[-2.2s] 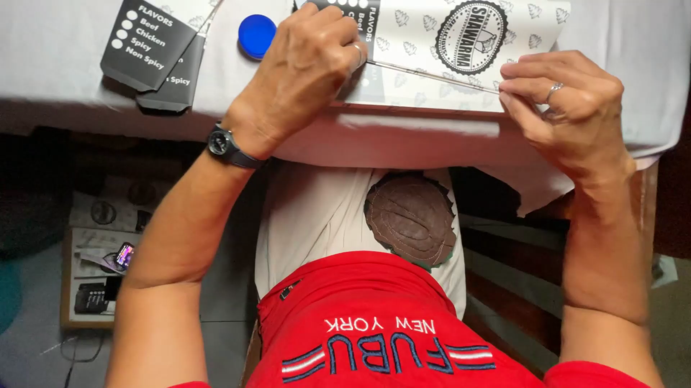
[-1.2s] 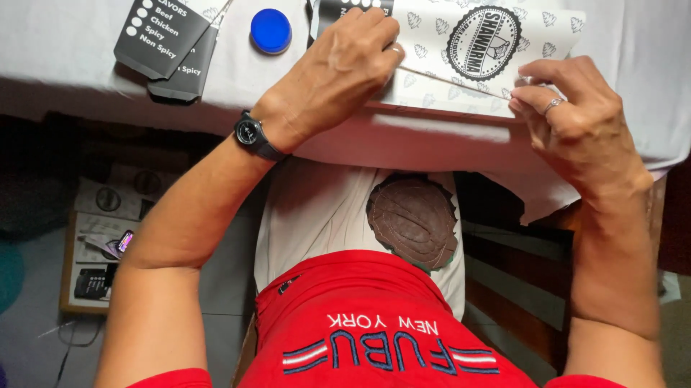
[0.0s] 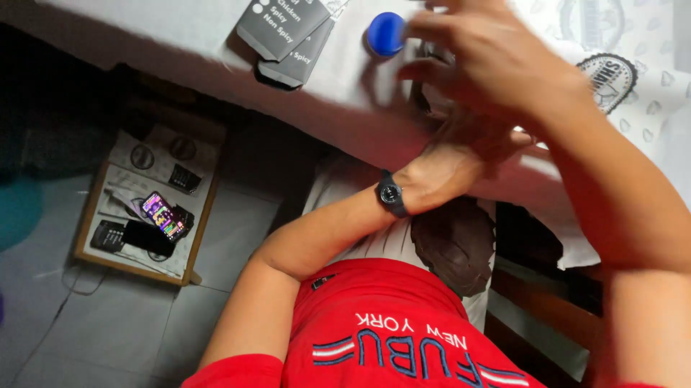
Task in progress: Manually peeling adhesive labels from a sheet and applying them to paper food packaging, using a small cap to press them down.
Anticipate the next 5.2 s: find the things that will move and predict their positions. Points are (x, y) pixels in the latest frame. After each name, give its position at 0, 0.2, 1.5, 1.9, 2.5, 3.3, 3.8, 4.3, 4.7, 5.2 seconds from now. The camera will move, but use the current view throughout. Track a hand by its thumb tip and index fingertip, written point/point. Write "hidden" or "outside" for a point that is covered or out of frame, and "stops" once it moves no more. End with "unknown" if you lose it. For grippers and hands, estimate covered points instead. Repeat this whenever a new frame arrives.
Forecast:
small jar with blue cap: (385, 34) (434, 19) hidden (608, 61) hidden hidden outside stops
printed shawarma paper wrapper: (578, 78) (585, 66) (560, 80) (554, 75) (575, 76) (476, 19) (297, 46) (295, 21) stops
printed shawarma paper wrapper: hidden hidden hidden hidden hidden (569, 86) (569, 86) (557, 93) (565, 92) (564, 87)
left hand: (534, 140)/(526, 117) (487, 125)/(546, 107) (494, 142)/(552, 113) (485, 130)/(553, 106) (517, 109)/(548, 102) outside/(426, 13) (327, 17)/(283, 10) (462, 76)/(448, 39) (496, 127)/(484, 108) (496, 119)/(472, 105)
right hand: (403, 74)/(400, 43) (444, 39)/(445, 26) unknown

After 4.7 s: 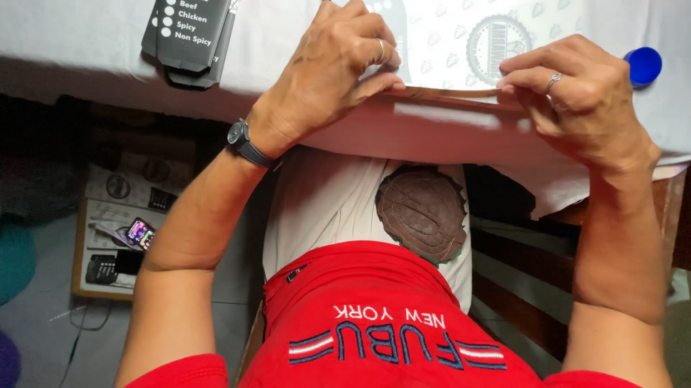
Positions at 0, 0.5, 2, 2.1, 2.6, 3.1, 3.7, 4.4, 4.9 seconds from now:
printed shawarma paper wrapper: (453, 38) (449, 32) (442, 33) (442, 33) (438, 29) (435, 20) (451, 25) (452, 39) (465, 31)
left hand: (407, 87)/(390, 70) (407, 79)/(381, 70) (368, 76)/(346, 73) (365, 76)/(346, 74) (359, 60)/(345, 64) (358, 56)/(344, 63) (387, 75)/(390, 63) (412, 129)/(428, 76) (410, 140)/(469, 78)
right hand: (501, 81)/(508, 80) (426, 73)/(438, 80) (418, 71)/(420, 82) (413, 72)/(422, 76) (412, 74)/(424, 69) (420, 71)/(426, 67) (440, 76)/(466, 74) (456, 85)/(462, 77) (494, 81)/(506, 77)

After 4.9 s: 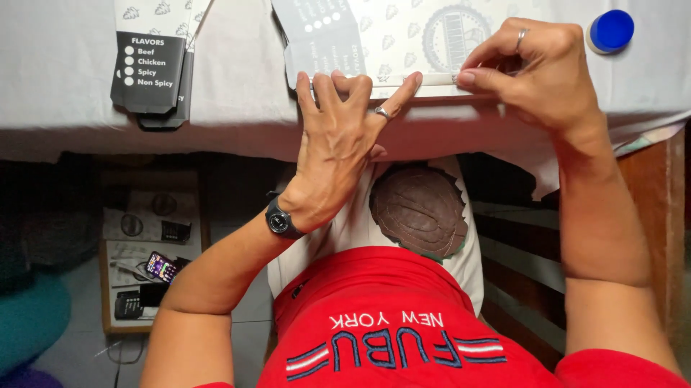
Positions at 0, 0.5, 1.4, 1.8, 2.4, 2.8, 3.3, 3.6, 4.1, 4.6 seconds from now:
small jar with blue cap: (610, 31) (610, 31) (612, 28) (444, 85) (533, 72) (420, 77) (341, 81) (364, 76) (230, 46) (230, 55)
printed shawarma paper wrapper: (410, 30) (412, 30) (405, 27) (403, 36) (403, 32) (393, 27) (359, 44) (385, 31) (389, 33) (386, 23)
left hand: (384, 143)/(424, 75) (339, 103)/(422, 69) (350, 113)/(416, 69) (371, 132)/(414, 69) (370, 143)/(410, 71) (368, 115)/(344, 79) (362, 102)/(351, 73) (384, 90)/(373, 75) (238, 73)/(246, 30) (298, 73)/(296, 96)
right hand: (456, 72)/(466, 67) (490, 73)/(509, 72) (575, 35)/(609, 11) (421, 106)/(433, 85) (509, 85)/(524, 65) (403, 104)/(415, 73) (330, 122)/(344, 27) (405, 96)/(385, 85) (403, 74)/(388, 82) (392, 55)/(394, 82)

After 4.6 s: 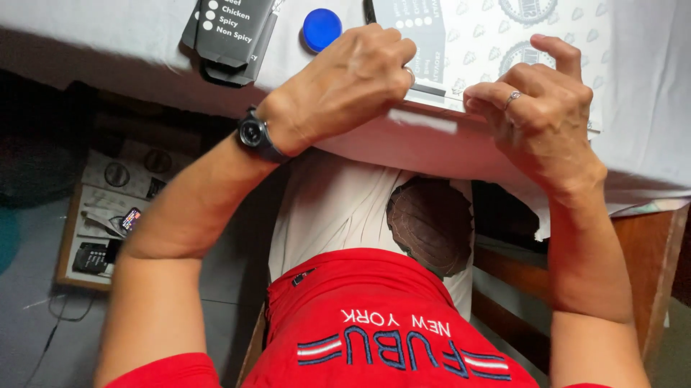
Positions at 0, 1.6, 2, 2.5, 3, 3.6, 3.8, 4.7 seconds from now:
small jar with blue cap: (321, 30) (321, 30) (321, 30) (321, 30) (321, 30) (321, 30) (321, 30) (469, 30)
printed shawarma paper wrapper: (486, 43) (472, 33) (491, 41) (494, 51) (500, 54) (497, 59) (494, 55) (490, 74)
left hand: (382, 66)/(374, 88) (456, 121)/(441, 67) (457, 104)/(432, 71) (399, 45)/(398, 76) (412, 45)/(410, 57) (429, 62)/(442, 69) (431, 84)/(451, 69) (443, 119)/(471, 83)
right hand: (477, 74)/(473, 99) outside (469, 73)/(478, 77) (482, 82)/(491, 83) (560, 106)/(565, 115) (576, 122)/(531, 108) (568, 137)/(531, 108) (457, 39)/(454, 27)

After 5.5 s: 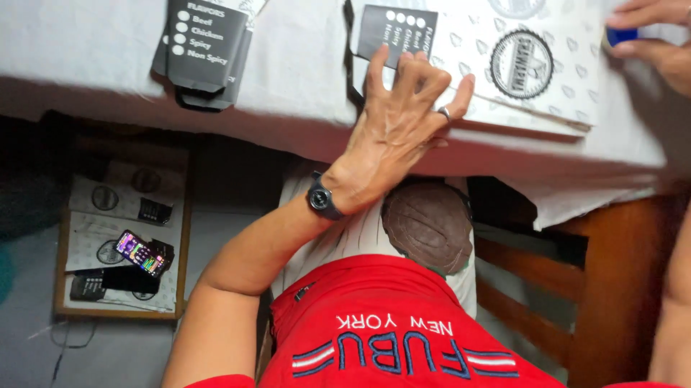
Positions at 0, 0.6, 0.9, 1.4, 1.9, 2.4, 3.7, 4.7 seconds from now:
small jar with blue cap: (621, 34) (575, 103) (619, 82) (630, 83) (612, 82) (398, 22) (636, 57) (637, 51)
printed shawarma paper wrapper: (475, 56) (502, 51) (507, 52) (530, 52) (502, 51) (457, 45) hidden (221, 30)
printed shawarma paper wrapper: hidden hidden hidden hidden hidden hidden (472, 33) (469, 52)
left hand: (434, 128)/(470, 76) (434, 140)/(467, 67) (461, 75)/(470, 83) (456, 75)/(454, 98) (455, 111)/(504, 84) (460, 116)/(500, 89) unknown
right hand: (615, 41)/(616, 19) (552, 112)/(571, 97) (608, 88)/(628, 66) (567, 107)/(569, 114) (595, 88)/(613, 70) (406, 37)/(385, 19) (637, 69)/(634, 43) (513, 121)/(523, 105)

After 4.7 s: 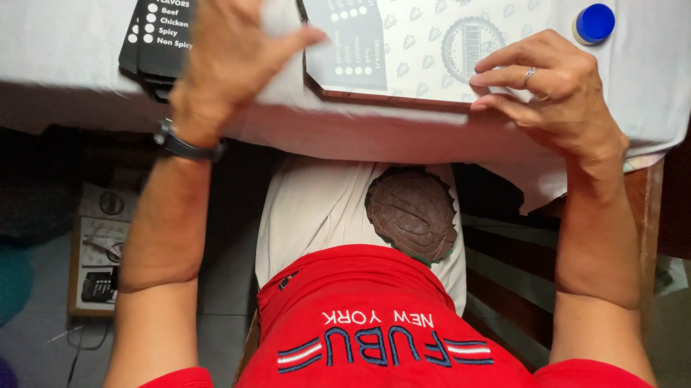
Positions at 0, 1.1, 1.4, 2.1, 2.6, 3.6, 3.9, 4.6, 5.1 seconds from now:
printed shawarma paper wrapper: (432, 38) (432, 19) (431, 20) (428, 28) (427, 27) (424, 30) (425, 31) (420, 32) (428, 29)
left hand: (327, 32)/(275, 1) (379, 84)/(363, 74) (383, 54)/(357, 71) (354, 77)/(333, 73) (350, 75)/(334, 70) (345, 67)/(329, 70) (344, 66)/(328, 71) (344, 66)/(337, 43) (356, 114)/(383, 75)
right hand: (469, 98)/(475, 80) (482, 72)/(488, 79) (444, 90)/(455, 71) (419, 76)/(421, 82) (413, 77)/(425, 85) (413, 82)/(426, 79) (414, 83)/(428, 76) (415, 86)/(426, 79) (458, 80)/(467, 79)

